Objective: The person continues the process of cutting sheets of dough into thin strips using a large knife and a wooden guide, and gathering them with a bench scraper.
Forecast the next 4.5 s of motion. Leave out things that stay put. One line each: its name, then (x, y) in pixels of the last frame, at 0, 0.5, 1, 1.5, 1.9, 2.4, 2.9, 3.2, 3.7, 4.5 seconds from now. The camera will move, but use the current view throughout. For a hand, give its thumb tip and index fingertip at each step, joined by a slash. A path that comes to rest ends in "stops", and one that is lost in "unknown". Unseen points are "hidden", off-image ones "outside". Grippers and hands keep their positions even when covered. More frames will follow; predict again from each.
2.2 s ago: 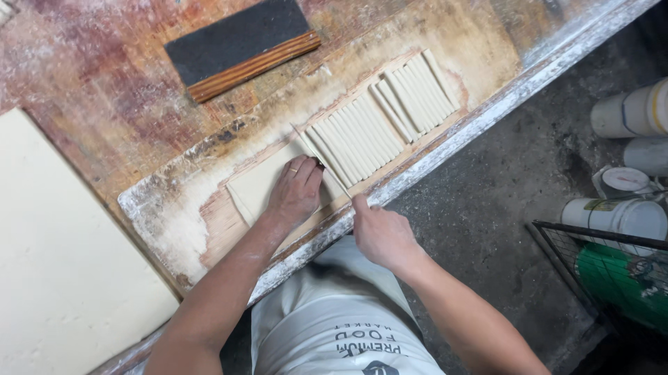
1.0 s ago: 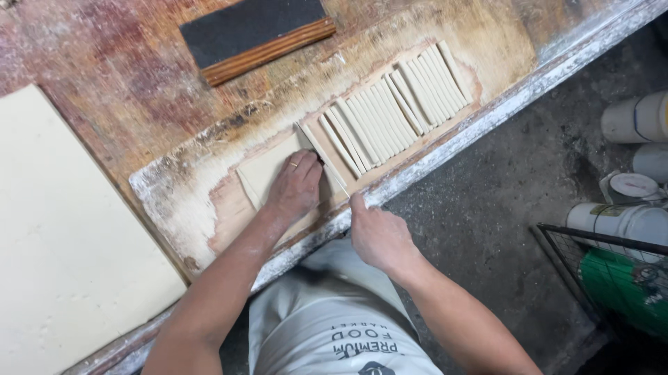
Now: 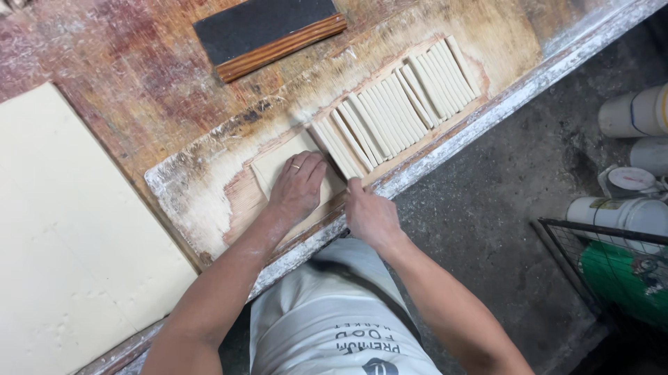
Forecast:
large knife with red and yellow handle: (340, 171) (337, 183) (329, 181) (320, 176) (318, 178) (326, 195) (317, 188) (320, 193) (320, 201) (308, 192)
left hand: (317, 180)/(325, 172) (313, 181)/(319, 177) (310, 182)/(313, 178) (307, 186)/(311, 181) (304, 189)/(309, 182) (300, 187)/(304, 184) (298, 192)/(301, 187) (296, 192)/(301, 187) (295, 194)/(298, 190) (291, 199)/(294, 193)
right hand: (350, 208)/(353, 202) (354, 223)/(356, 220) (346, 227)/(348, 223) (333, 215)/(336, 209) (334, 218)/(335, 212) (344, 238)/(348, 232) (332, 229)/(332, 223) (340, 235)/(341, 231) (341, 247)/(342, 242) (323, 232)/(324, 225)

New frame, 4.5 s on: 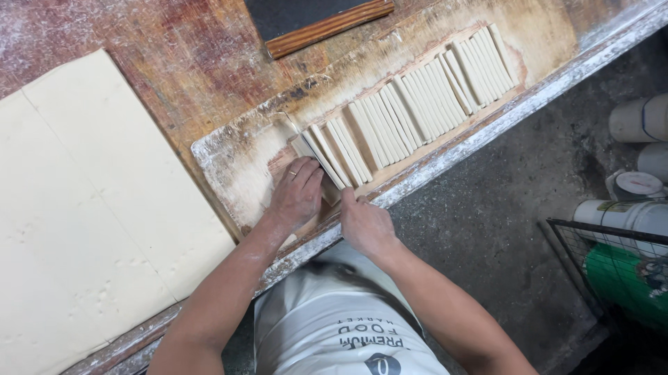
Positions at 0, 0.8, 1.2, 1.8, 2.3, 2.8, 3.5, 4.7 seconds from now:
large knife with red and yellow handle: (334, 180) (360, 189) (338, 190) (333, 179) (334, 198) (328, 185) (387, 166) (524, 3)
rectangular slab of dough: (311, 167) (313, 166) (313, 166) (312, 166) (314, 174) (312, 165) (333, 159) hidden
left hand: (319, 185)/(321, 180) (319, 183)/(320, 175) (316, 185)/(319, 180) (318, 185)/(321, 178) (315, 193)/(316, 190) (317, 188)/(315, 182) (335, 174)/(323, 160) (400, 46)/(395, 25)
right hand: (348, 220)/(349, 213) (369, 229)/(374, 224) (358, 231)/(360, 220) (344, 212)/(347, 207) (357, 240)/(356, 233) (343, 219)/(341, 210) (390, 195)/(396, 190) (517, 49)/(522, 37)

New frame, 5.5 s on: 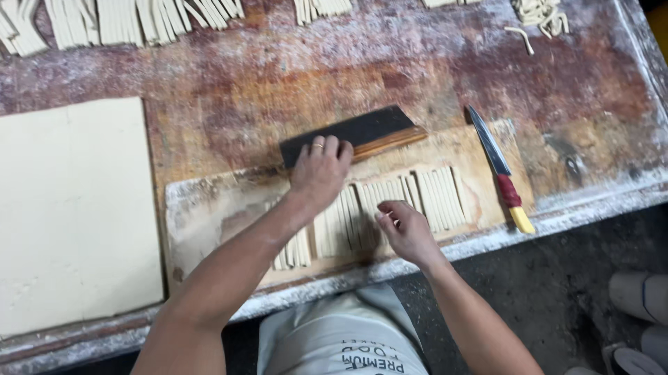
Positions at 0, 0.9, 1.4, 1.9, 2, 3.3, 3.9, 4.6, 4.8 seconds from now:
bench scraper with wooden handle: (353, 141) (444, 261) (430, 203) (374, 180) (355, 182) (25, 181) (406, 235) (347, 289) (344, 288)
large bunch of dough strips: (411, 202) (411, 202) (425, 188) (364, 161) (344, 161) outside stops
left hand: (343, 169)/(346, 154) (418, 295)/(415, 271) (343, 260)/(340, 244) (311, 267)/(307, 253) (296, 269)/(292, 256) (52, 310)/(40, 296) (269, 246)/(263, 226) (292, 208)/(293, 186) (261, 247)/(262, 225)
right hand: (378, 222)/(380, 214) (446, 272)/(445, 271) (445, 222)/(444, 225) (395, 198)/(395, 195) (376, 198)/(375, 194) (53, 192)/(63, 194) (417, 256)/(421, 255) (358, 308)/(360, 306) (354, 305)/(357, 304)

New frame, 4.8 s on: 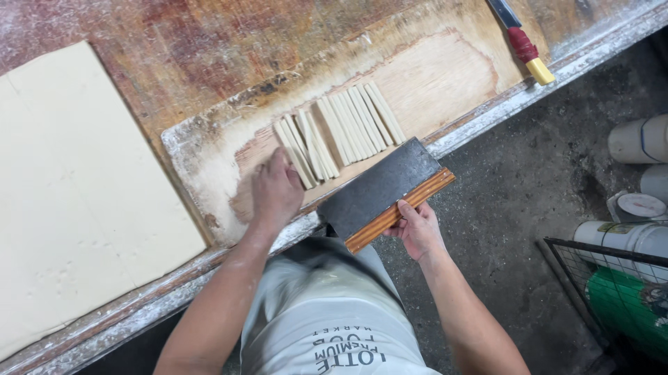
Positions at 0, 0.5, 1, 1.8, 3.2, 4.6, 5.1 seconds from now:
bench scraper with wooden handle: (385, 194) (344, 136) (267, 123) outside (187, 36) stops
smaller bunch of dough strips: (337, 133) (331, 117) (254, 105) outside hidden hidden hidden
long rectangular slab of dough: hidden hidden hidden hidden (111, 169) (236, 290) (360, 113)
left hand: (294, 174)/(287, 154) (289, 171)/(286, 149) (200, 223)/(195, 209) (54, 320)/(58, 298) (177, 232)/(174, 224) outside (254, 156)/(277, 146)
right hand: (399, 207)/(401, 206) (363, 151)/(366, 154) (306, 140)/(304, 131) outside (67, 106)/(49, 76) (272, 191)/(255, 185) (449, 82)/(453, 69)

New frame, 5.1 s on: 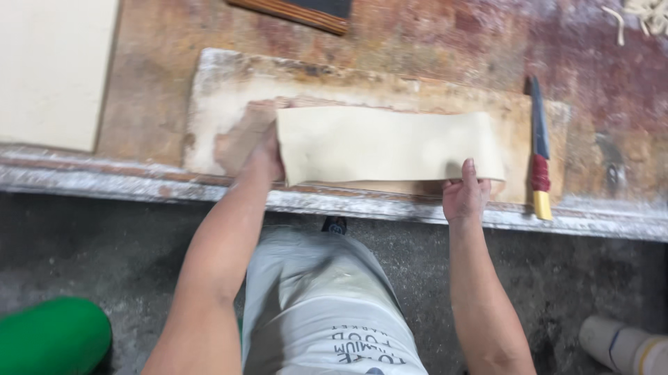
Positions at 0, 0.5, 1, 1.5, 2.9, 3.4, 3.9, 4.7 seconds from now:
large knife with red and yellow handle: (540, 148) (540, 148) (540, 148) (540, 148) (540, 148) (540, 148) (540, 148) (503, 193)
long rectangular slab of dough: (386, 145) (390, 147) (375, 147) (371, 149) (384, 147) stops
left hand: (279, 119)/(304, 128) (308, 160)/(302, 118) (263, 152)/(267, 119) (266, 156)/(266, 136) (439, 180)/(445, 130) (275, 143)/(280, 138) (367, 158)/(356, 125) (454, 177)/(465, 171)
right hand: (474, 169)/(484, 162) (484, 157)/(493, 142) (479, 167)/(486, 151) (479, 174)/(487, 154) (466, 198)/(470, 183) (349, 172)/(358, 144) (387, 182)/(403, 156) (475, 218)/(479, 217)

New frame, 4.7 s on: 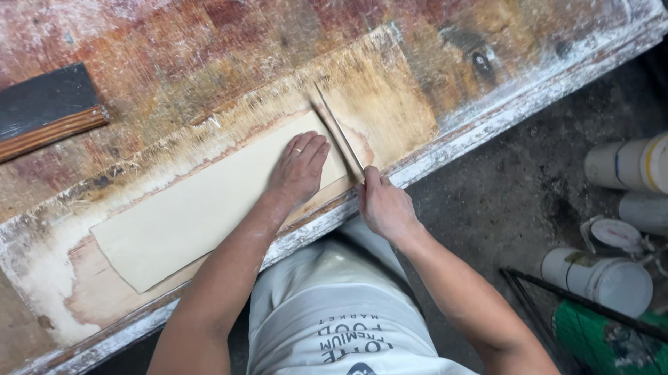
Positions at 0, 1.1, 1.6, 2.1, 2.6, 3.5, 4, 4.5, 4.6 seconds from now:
large knife with red and yellow handle: (359, 170) (394, 157) (417, 185) (364, 198) (346, 185) (335, 169) (338, 177) (332, 191) (325, 187)
long rectangular slab of dough: (219, 203) (220, 206) (217, 218) (221, 201) (216, 199) (211, 199) (217, 199) (209, 205) (206, 206)
thin dough offcut: hidden (353, 138) outside hidden hidden hidden hidden hidden hidden
left hand: (322, 168)/(330, 155) (341, 149)/(345, 142) (395, 17)/outside (323, 174)/(329, 165) (320, 173)/(327, 166) (315, 177)/(323, 168) (311, 179)/(320, 171) (306, 181)/(315, 174) (304, 182)/(312, 175)
right hand: (362, 197)/(369, 190) (386, 186)/(393, 186) (409, 210)/(416, 215) (371, 228)/(375, 225) (356, 224)/(360, 222) (344, 210)/(348, 207) (340, 213)/(347, 210) (341, 224)/(348, 223) (339, 225)/(344, 221)

